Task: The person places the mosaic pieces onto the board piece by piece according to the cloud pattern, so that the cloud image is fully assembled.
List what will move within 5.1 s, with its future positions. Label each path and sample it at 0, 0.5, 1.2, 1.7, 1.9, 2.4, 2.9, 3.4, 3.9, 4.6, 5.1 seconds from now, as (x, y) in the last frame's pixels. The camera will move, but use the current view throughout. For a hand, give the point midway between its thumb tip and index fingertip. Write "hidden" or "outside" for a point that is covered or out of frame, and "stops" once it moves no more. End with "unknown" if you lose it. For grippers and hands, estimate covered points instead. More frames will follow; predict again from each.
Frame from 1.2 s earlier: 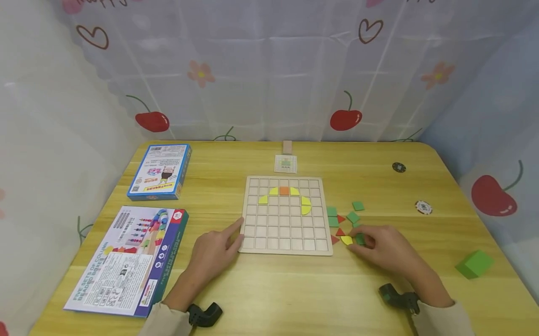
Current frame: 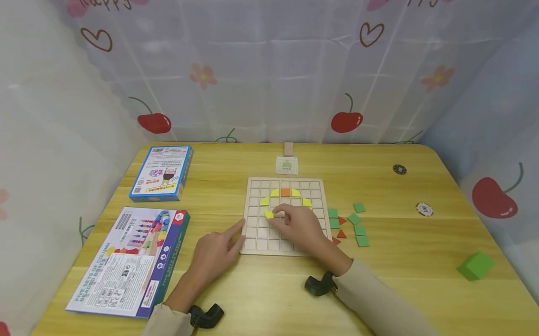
green square tile: (354, 218) (354, 218) (354, 218) (354, 218) (354, 218) (354, 218) (354, 218) (353, 218) (353, 219) (351, 217) (317, 203)
right hand: (273, 218) (268, 211) (269, 211) (268, 211) (275, 209) (326, 212) (358, 217) (358, 220) (358, 222) (355, 220) (322, 208)

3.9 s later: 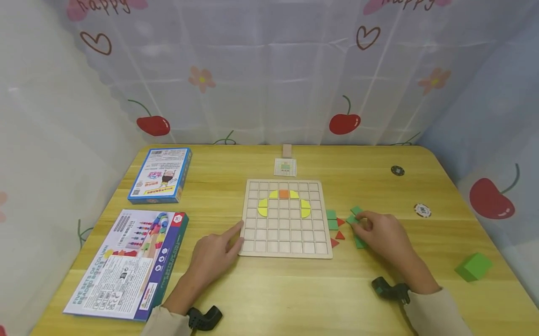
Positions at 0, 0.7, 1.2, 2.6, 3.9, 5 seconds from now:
green square tile: (351, 220) (349, 218) (315, 205) (274, 203) stops
green square tile: (356, 211) (356, 211) (356, 211) (356, 211) (357, 210) (313, 206)
right hand: (357, 223) (353, 222) (320, 209) (282, 200) (357, 211) (313, 208)

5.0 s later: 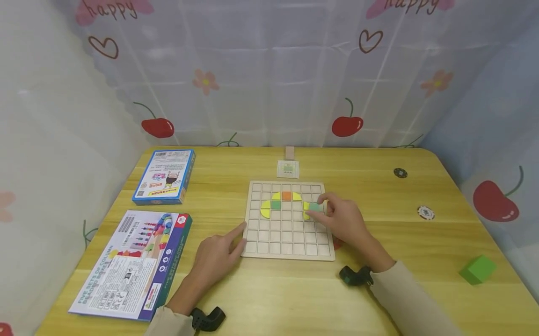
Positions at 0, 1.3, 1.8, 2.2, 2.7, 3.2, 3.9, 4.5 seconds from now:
green square tile: (316, 207) (286, 205) stops
green square tile: (334, 216) (334, 216) (334, 216) (334, 216) (334, 216) (334, 217) (334, 211) (301, 206)
right hand: (315, 210) (287, 205) (292, 203) (321, 198) (340, 217) (339, 218) (339, 211) (306, 207)

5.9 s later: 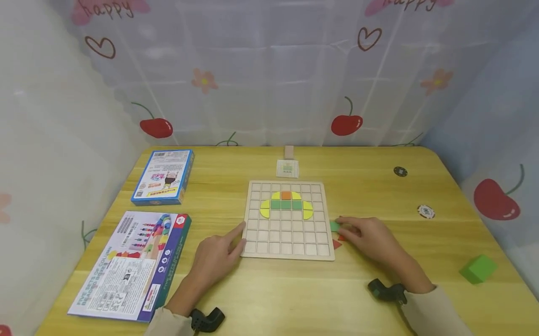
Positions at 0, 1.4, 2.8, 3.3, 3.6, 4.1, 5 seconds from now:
green square tile: (334, 226) (297, 215) stops
green square tile: hidden (360, 234) (359, 234) (364, 227) (367, 224) (364, 220) (290, 215)
right hand: (339, 227) (302, 216) (365, 230) (369, 228) (372, 225) (371, 223) (294, 215)

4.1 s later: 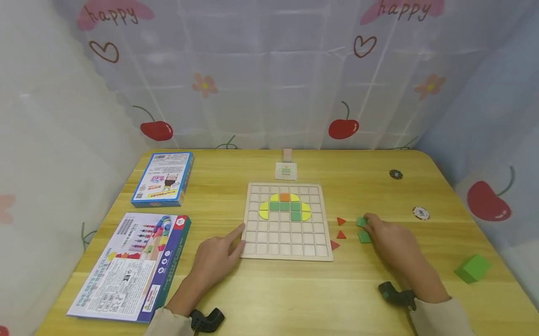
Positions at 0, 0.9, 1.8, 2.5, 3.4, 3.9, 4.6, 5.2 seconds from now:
green square tile: (361, 221) (289, 216) stops
green square tile: (365, 237) (365, 237) (365, 237) (364, 237) (296, 229) (275, 215) stops
right hand: (368, 224) (293, 217) (310, 214) (365, 237) (298, 232) (278, 216) (290, 216) (345, 221)

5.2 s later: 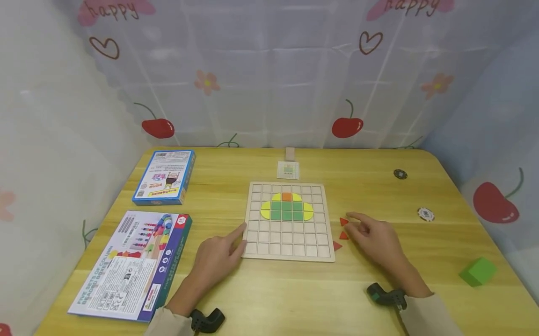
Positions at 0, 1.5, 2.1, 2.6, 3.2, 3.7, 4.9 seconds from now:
red triangle tile: (344, 221) (279, 226) (275, 227) stops
red triangle tile: (344, 236) (344, 236) (344, 236) (343, 236) (343, 236) (333, 226) (285, 227)
right hand: (348, 222) (282, 227) (276, 227) (309, 221) (345, 234) (333, 230) (291, 230)

